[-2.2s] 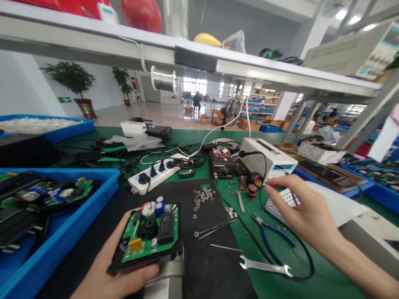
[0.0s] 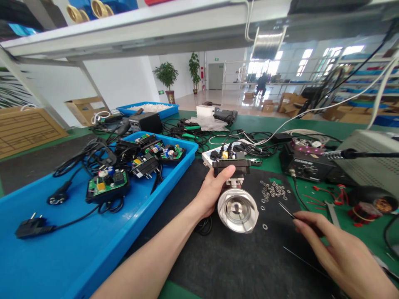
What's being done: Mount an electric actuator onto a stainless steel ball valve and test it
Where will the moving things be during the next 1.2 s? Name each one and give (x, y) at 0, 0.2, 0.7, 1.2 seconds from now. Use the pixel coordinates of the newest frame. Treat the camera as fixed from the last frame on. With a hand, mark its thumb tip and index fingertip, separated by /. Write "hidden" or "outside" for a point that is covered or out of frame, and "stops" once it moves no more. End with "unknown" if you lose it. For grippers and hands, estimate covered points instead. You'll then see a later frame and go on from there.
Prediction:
steel ball valve with electric actuator: (234, 194) (234, 193) (234, 195) (240, 202)
metal tweezers: (300, 222) (301, 221) (295, 223) (311, 226)
left hand: (234, 166)/(233, 166) (234, 166)/(233, 165) (234, 166)/(232, 166) (244, 178)/(235, 164)
right hand: (299, 229)/(294, 219) (299, 229)/(294, 218) (292, 229)/(288, 219) (299, 218)/(296, 226)

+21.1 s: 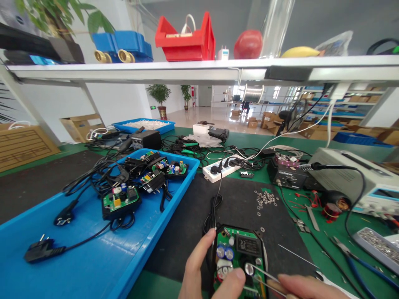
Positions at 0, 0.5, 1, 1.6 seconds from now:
steel ball valve with electric actuator: hidden hidden (241, 241) (243, 230)

